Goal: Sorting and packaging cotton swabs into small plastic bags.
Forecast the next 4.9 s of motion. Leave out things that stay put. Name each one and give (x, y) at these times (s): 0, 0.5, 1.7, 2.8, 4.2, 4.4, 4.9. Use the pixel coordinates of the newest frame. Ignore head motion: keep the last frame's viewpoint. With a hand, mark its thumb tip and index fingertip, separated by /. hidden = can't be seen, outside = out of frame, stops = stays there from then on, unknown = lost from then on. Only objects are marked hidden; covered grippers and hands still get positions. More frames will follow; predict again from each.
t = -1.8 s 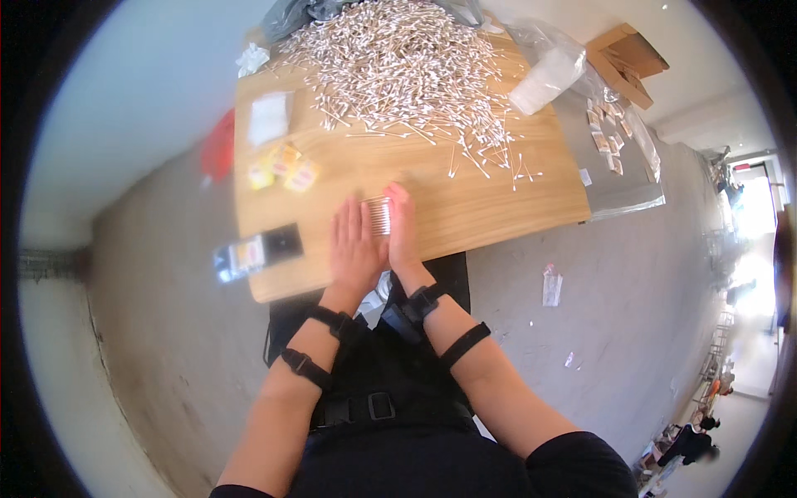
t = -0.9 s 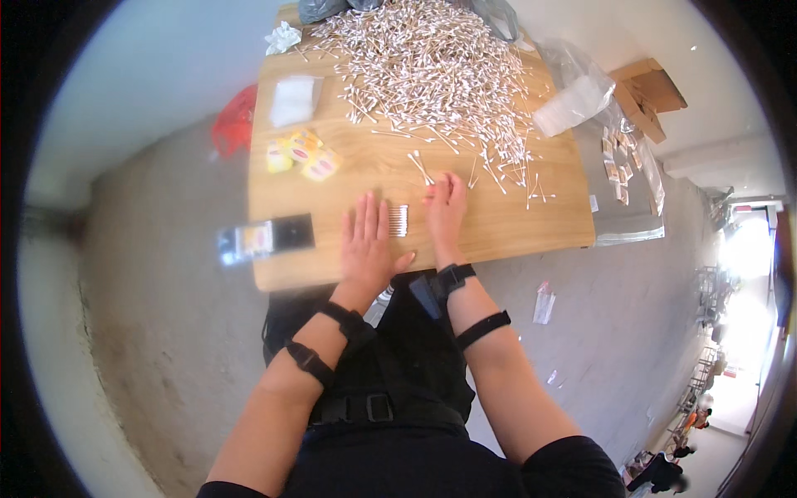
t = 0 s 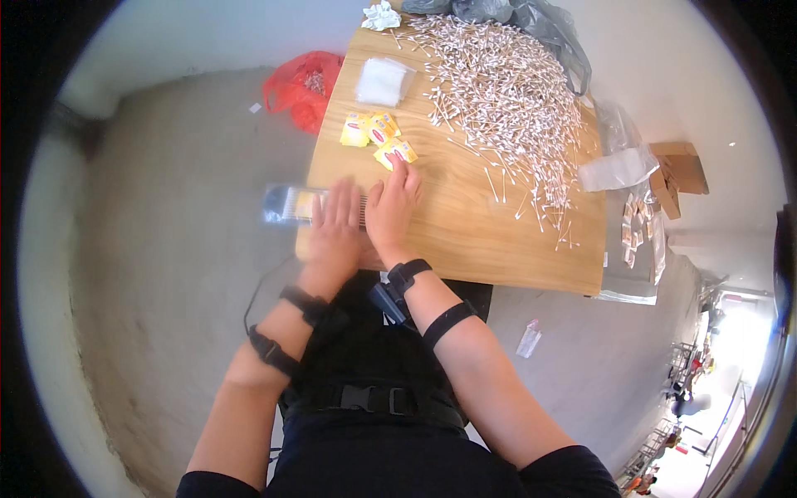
small bunch of cotton swabs: (350, 209) (351, 208) (320, 207) hidden hidden hidden hidden
small bunch of cotton swabs: hidden hidden hidden hidden (452, 203) (450, 199) (434, 197)
small clear plastic bag with yellow label: (295, 204) (311, 205) (315, 209) (302, 203) stops
left hand: (355, 231)/(354, 188) (284, 187)/(251, 172) (287, 187)/(287, 190) (452, 237)/(459, 193) (457, 240)/(460, 198) unknown
right hand: (379, 181)/(390, 158) (375, 176)/(374, 155) (348, 187)/(353, 171) (456, 207)/(456, 204) (469, 215)/(476, 200) (475, 211)/(481, 200) (429, 176)/(433, 164)

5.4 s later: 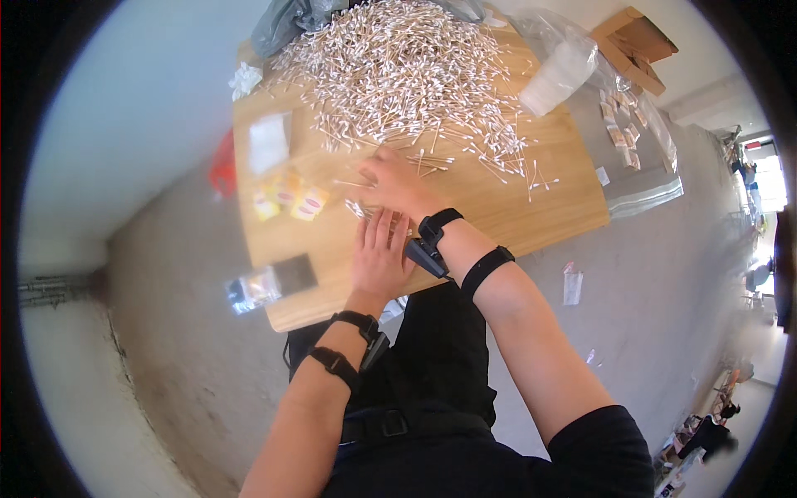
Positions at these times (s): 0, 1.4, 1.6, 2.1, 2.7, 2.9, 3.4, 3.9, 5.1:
small bunch of cotton swabs: (371, 214) (391, 217) (399, 213) (406, 211) (407, 213) (423, 225) (420, 221) (421, 220) (413, 228)
left hand: (411, 253)/(402, 215) (391, 249)/(372, 217) (397, 250)/(389, 221) (413, 233)/(398, 202) (423, 238)/(393, 204) (432, 252)/(415, 213) (432, 251)/(410, 212) (435, 252)/(409, 207) (414, 285)/(377, 233)
right hand: (367, 180)/(369, 173) (433, 181)/(432, 175) (427, 176)/(425, 170) (413, 193)/(404, 187) (433, 196)/(431, 187) (445, 178)/(441, 170) (443, 211)/(438, 201) (429, 211)/(429, 204) (433, 205)/(430, 199)

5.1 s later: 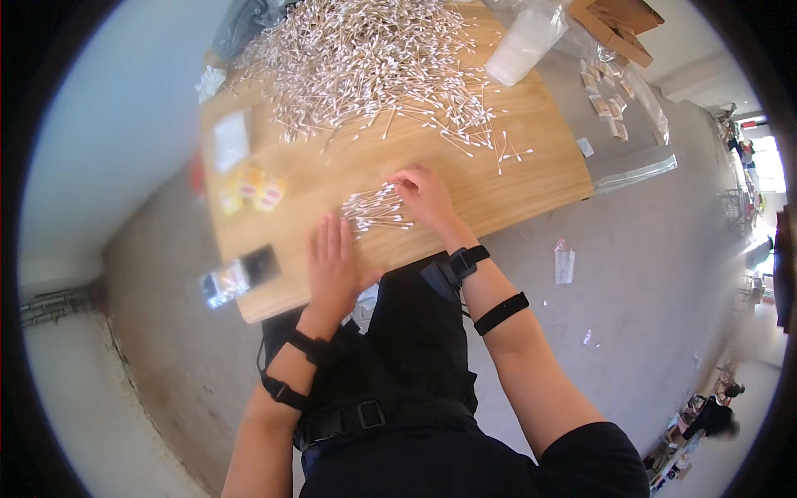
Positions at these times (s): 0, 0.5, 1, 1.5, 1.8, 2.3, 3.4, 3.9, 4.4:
small bunch of cotton swabs: (375, 210) (383, 208) (385, 218) (383, 205) (388, 213) (380, 213) (364, 220) stops
left hand: (381, 269)/(339, 218) (409, 237)/(369, 191) (403, 247)/(376, 202) (404, 231)/(371, 180) (411, 257)/(382, 202) (410, 258)/(378, 199) (397, 257)/(359, 200) (392, 251)/(354, 197) (392, 256)/(345, 194)
right hand: (395, 185)/(391, 179) (396, 185)/(393, 182) (427, 157)/(428, 152) (437, 177)/(423, 177) (436, 179)/(422, 174) (400, 181)/(388, 168) (396, 174)/(382, 166) stops

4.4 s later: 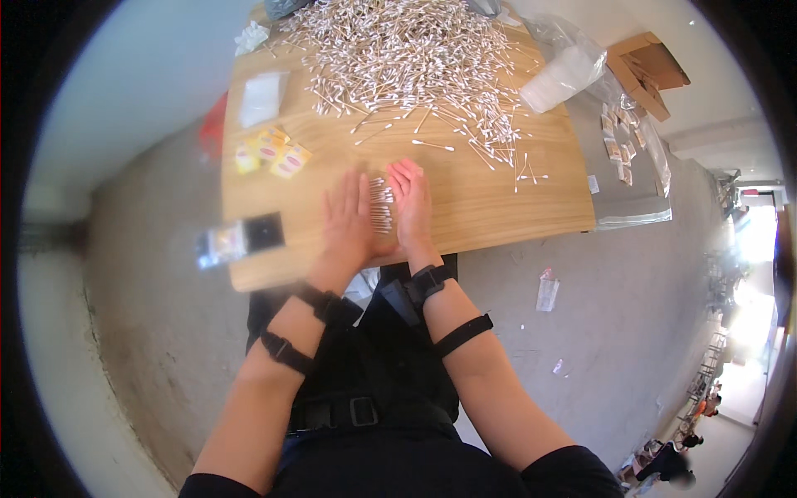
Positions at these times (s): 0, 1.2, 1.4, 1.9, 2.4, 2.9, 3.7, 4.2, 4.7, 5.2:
right hand: (417, 170)/(402, 159) (386, 196)/(388, 193) (386, 192)/(390, 190) (416, 177)/(405, 165) (390, 172)/(383, 160) (383, 137)/(379, 115) (419, 158)/(418, 149) (387, 165)/(389, 150) (371, 176)/(374, 172) (450, 147)/(455, 145)

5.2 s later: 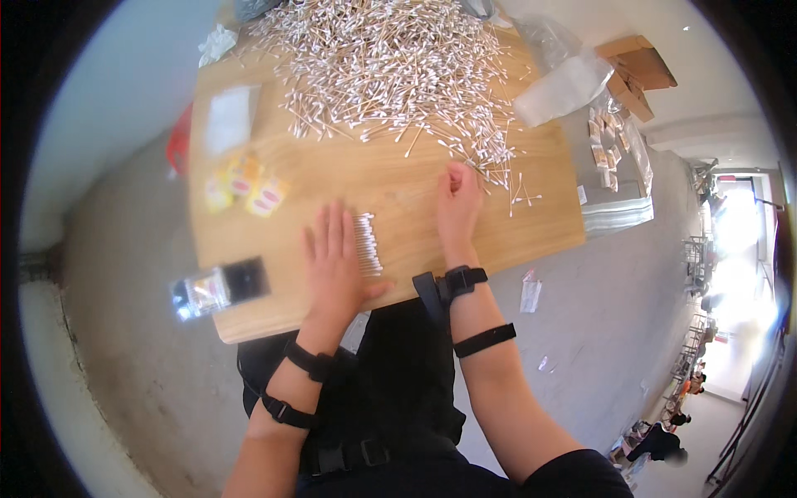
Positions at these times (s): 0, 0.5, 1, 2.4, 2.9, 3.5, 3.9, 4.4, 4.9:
left hand: (387, 290)/(344, 211) (389, 289)/(345, 214) (388, 288)/(346, 212) (383, 277)/(341, 201) (385, 280)/(339, 203) (382, 279)/(340, 202) (381, 280)/(339, 202) (388, 277)/(343, 200) (378, 275)/(333, 195)
right hand: (442, 171)/(448, 168) (410, 162)/(411, 156) (374, 185)/(375, 176) (403, 171)/(414, 151) (362, 183)/(361, 178) (405, 172)/(407, 163) (360, 184)/(364, 178) (374, 191)/(368, 187) (376, 187)/(363, 177)

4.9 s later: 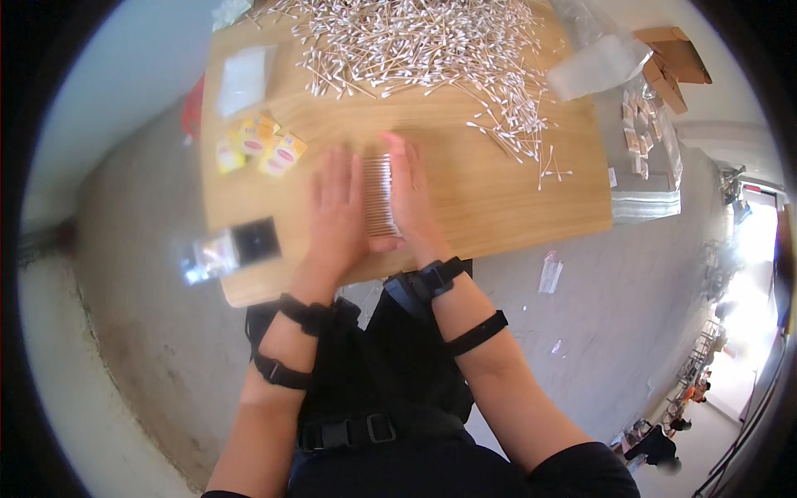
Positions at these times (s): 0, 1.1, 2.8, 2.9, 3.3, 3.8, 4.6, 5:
small bunch of cotton swabs: (374, 197) (369, 216) (369, 220) (370, 220) (360, 222) (310, 227) (271, 232) (269, 234)
small clear plastic bag with yellow label: (212, 256) (212, 256) (212, 256) (212, 256) (212, 256) (212, 256) (212, 256) (239, 239)
left hand: (397, 241)/(353, 156) (402, 271)/(370, 199) (391, 279)/(362, 205) (390, 278)/(362, 205) (386, 279)/(358, 202) (329, 254)/(300, 204) (308, 264)/(259, 217) (199, 236)/(199, 238)
right hand: (399, 149)/(386, 138) (389, 206)/(387, 200) (408, 193)/(391, 171) (406, 192)/(390, 172) (397, 198)/(381, 176) (327, 204)/(321, 183) (276, 193)/(269, 169) (278, 192)/(264, 171)

